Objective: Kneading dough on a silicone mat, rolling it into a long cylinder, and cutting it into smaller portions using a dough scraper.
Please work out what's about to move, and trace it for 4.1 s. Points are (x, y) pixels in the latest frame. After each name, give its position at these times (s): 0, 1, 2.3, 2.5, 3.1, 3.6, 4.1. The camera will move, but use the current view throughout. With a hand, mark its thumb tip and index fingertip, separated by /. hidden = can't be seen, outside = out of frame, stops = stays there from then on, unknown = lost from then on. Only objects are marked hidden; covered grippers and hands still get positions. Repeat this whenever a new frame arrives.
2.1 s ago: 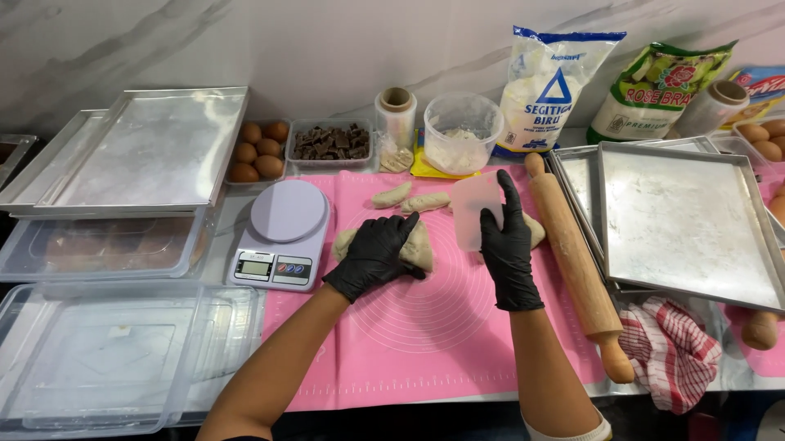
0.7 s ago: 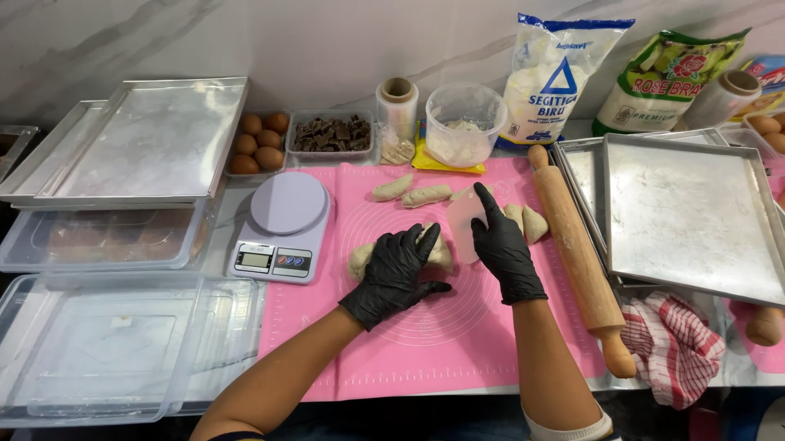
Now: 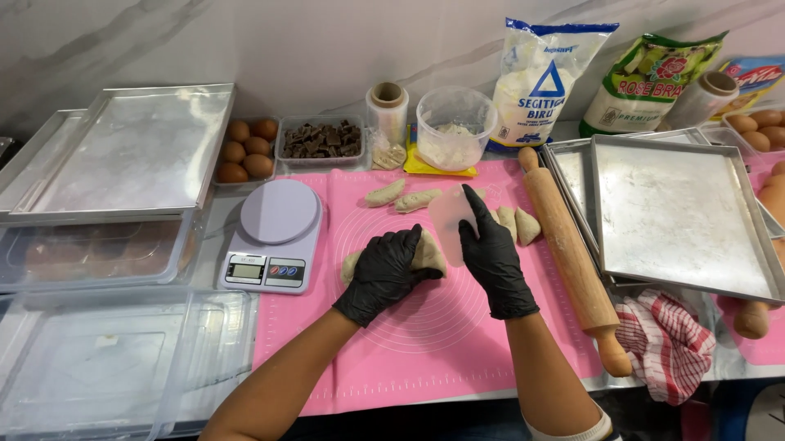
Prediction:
pink dough scraper: (451, 224) (425, 228) (417, 233) (415, 227) (417, 230) (420, 240) (431, 241)
large dough log: (395, 257) (381, 260) (375, 261) (375, 259) (378, 261) (380, 259) (384, 257)
left hand: (437, 277)/(418, 226) (420, 271)/(409, 224) (413, 267)/(410, 226) (411, 265)/(409, 223) (419, 271)/(410, 225) stops
right hand: (463, 227)/(467, 193) (432, 246)/(431, 197) (416, 253)/(420, 212) (421, 245)/(416, 199) (422, 245)/(417, 200) (428, 258)/(422, 211) (433, 244)/(432, 199)

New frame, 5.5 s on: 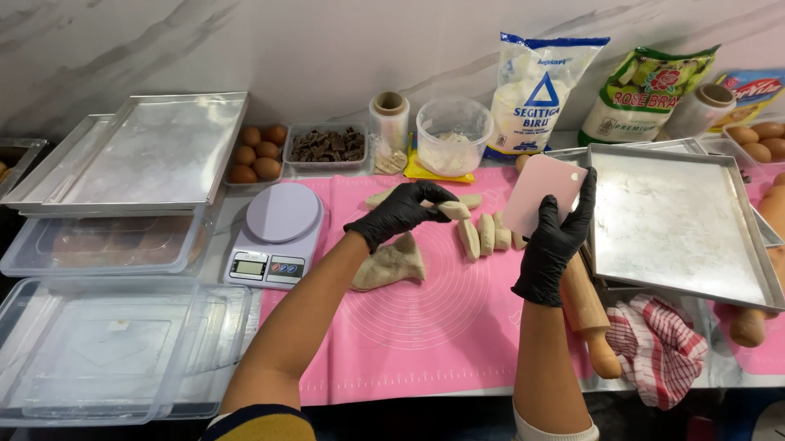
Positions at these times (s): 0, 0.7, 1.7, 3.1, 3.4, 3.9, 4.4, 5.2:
pink dough scraper: (542, 196) (641, 203) (418, 233) (403, 234) (405, 240) (412, 241) (462, 216) (403, 232)
small dough piece: (453, 209) (526, 266) (508, 270) stops
left hand: (455, 223)/(459, 206) (543, 271)/(517, 238) (408, 262)/(401, 232) (405, 270)/(399, 240) (404, 289)/(399, 235) (408, 290)/(403, 235) (408, 293)/(401, 236) (408, 283)/(402, 240)
right hand: (550, 191)/(596, 171) (647, 217)/(709, 202) (417, 248)/(426, 200) (410, 246)/(402, 203) (409, 260)/(407, 219) (418, 254)/(414, 209) (449, 227)/(465, 177) (408, 249)/(404, 208)

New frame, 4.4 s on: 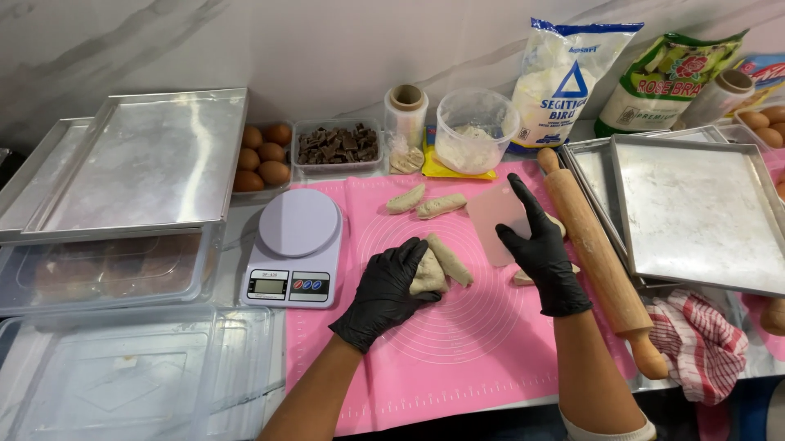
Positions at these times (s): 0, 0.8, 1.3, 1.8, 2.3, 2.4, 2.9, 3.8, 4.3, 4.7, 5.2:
pink dough scraper: (498, 222) (431, 239) (451, 223) (571, 179) (597, 173) (596, 174) (557, 175) (589, 179) (546, 181) (482, 237) (486, 230)
large dough log: (411, 276) (413, 277) (415, 278) (409, 280) (409, 280) (409, 280) (418, 276) (396, 248) (446, 284) (449, 283) (446, 274)
small dough piece: (449, 260) (449, 260) (449, 260) (467, 267) (490, 251) (489, 252) (478, 244) stops
left hand: (441, 304)/(429, 243) (437, 292)/(427, 247) (442, 300)/(426, 247) (460, 266)/(473, 244) (483, 243)/(496, 231) (484, 252)/(509, 220) (450, 308)/(441, 249) (417, 236)/(411, 203) (474, 309)/(460, 242) (467, 303)/(460, 266) (455, 294)/(457, 258)
right hand: (484, 234)/(501, 181) (437, 257)/(431, 214) (453, 242)/(450, 206) (573, 181)/(618, 147) (607, 164)/(658, 138) (606, 165)/(655, 140) (564, 172)/(583, 154) (597, 176)/(589, 197) (533, 192)/(549, 170) (482, 245)/(498, 202) (482, 240)/(500, 189)

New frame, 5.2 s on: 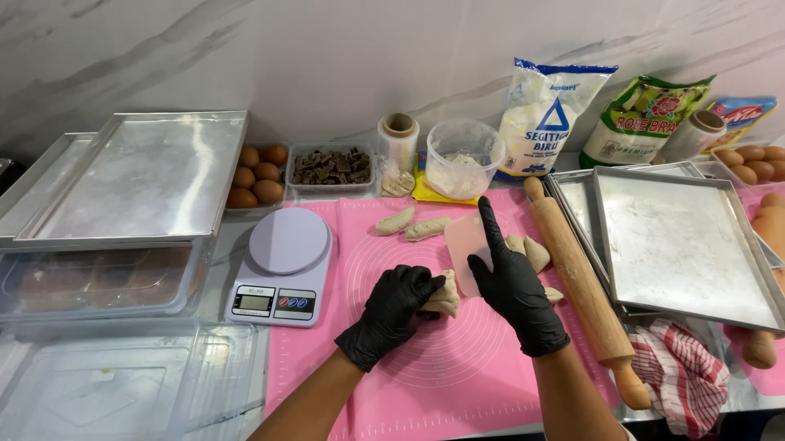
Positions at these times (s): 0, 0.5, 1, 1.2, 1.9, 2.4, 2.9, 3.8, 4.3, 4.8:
pink dough scraper: (469, 252) (497, 228) (499, 223) (511, 220) (520, 217) (490, 230) (442, 266) (424, 264) (418, 259) (487, 233)
large dough log: (429, 295) (420, 289) (419, 294) (405, 295) (414, 266) (420, 286) (409, 282) (408, 287) (402, 285) (399, 284)
left hand: (438, 316)/(441, 280) (443, 305)/(441, 262) (463, 316)/(455, 269) (468, 287)/(445, 272) (430, 280)/(416, 241) (435, 305)/(429, 253) (428, 293)/(420, 262) (421, 304)/(417, 265) (418, 303)/(413, 269) (421, 286)/(407, 251)
right hand: (464, 263)/(482, 213) (491, 235)/(530, 184) (490, 226)/(531, 184) (501, 218)/(545, 179) (514, 215)/(559, 177) (479, 237)/(512, 191) (439, 277)/(453, 232) (429, 294)/(420, 240) (425, 279)/(419, 232) (487, 236)/(512, 196)

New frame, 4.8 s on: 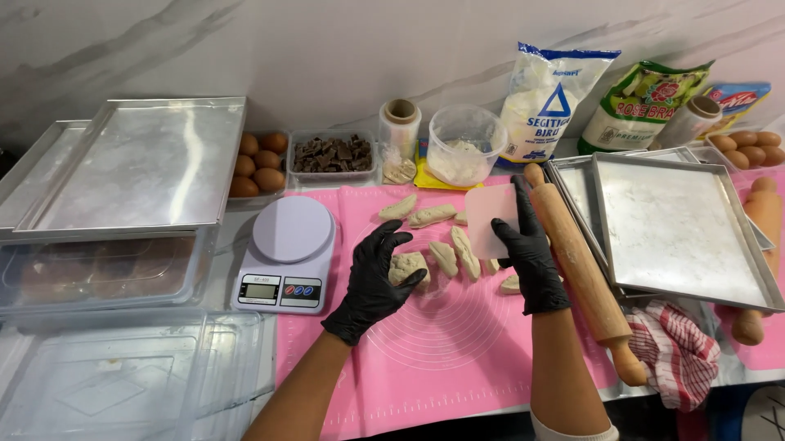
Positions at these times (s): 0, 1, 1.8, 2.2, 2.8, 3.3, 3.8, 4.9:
pink dough scraper: (492, 219) (524, 214) (525, 209) (527, 209) (523, 211) (490, 228) (464, 245) (433, 257)
large dough log: (406, 271) (409, 279) (427, 263) (427, 282) (433, 277) (423, 275) (424, 275) (417, 280)
left hand: (428, 272)/(413, 238) (422, 262)/(406, 220) (446, 286)/(444, 238) (449, 290)/(440, 247) (457, 296)/(459, 251) (436, 294)/(433, 246) (440, 294)/(436, 251) (436, 298)/(428, 257)
right hand: (493, 221)/(517, 182) (525, 206)/(569, 175) (523, 207)/(567, 176) (523, 204)/(570, 173) (522, 206)/(566, 177) (486, 234)/(515, 190) (467, 257)/(477, 216) (433, 289)/(429, 244)

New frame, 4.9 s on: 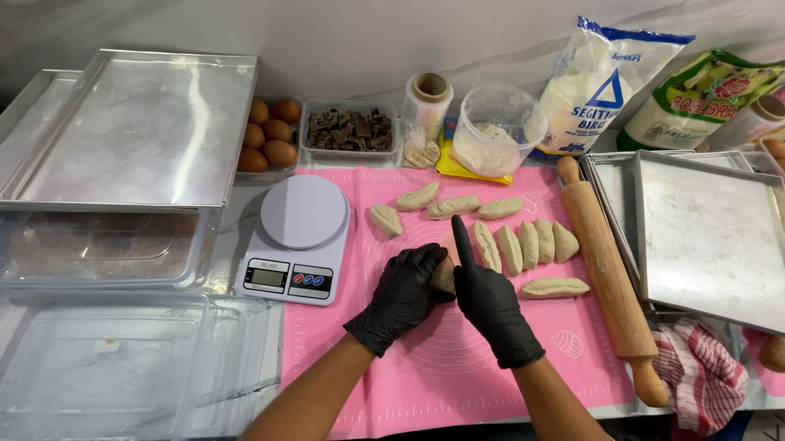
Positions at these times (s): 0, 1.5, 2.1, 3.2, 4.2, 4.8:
pink dough scraper: (455, 254) (558, 236) (586, 234) (573, 236) (465, 289) (449, 274)
large dough log: (435, 276) (441, 278) (435, 280) (450, 302) (439, 298) (439, 301)
small dough piece: hidden (481, 269) (458, 224) (447, 238) stops
left hand: (455, 297)/(450, 253) (479, 290)/(469, 244) (461, 236)/(476, 206) (466, 322)/(466, 269) (454, 316)/(451, 277) (450, 319)/(446, 277)
right hand: (452, 287)/(453, 239) (559, 232)/(610, 208) (591, 233)/(647, 215) (577, 235)/(628, 212) (466, 309)/(476, 267) (451, 307)/(452, 262)

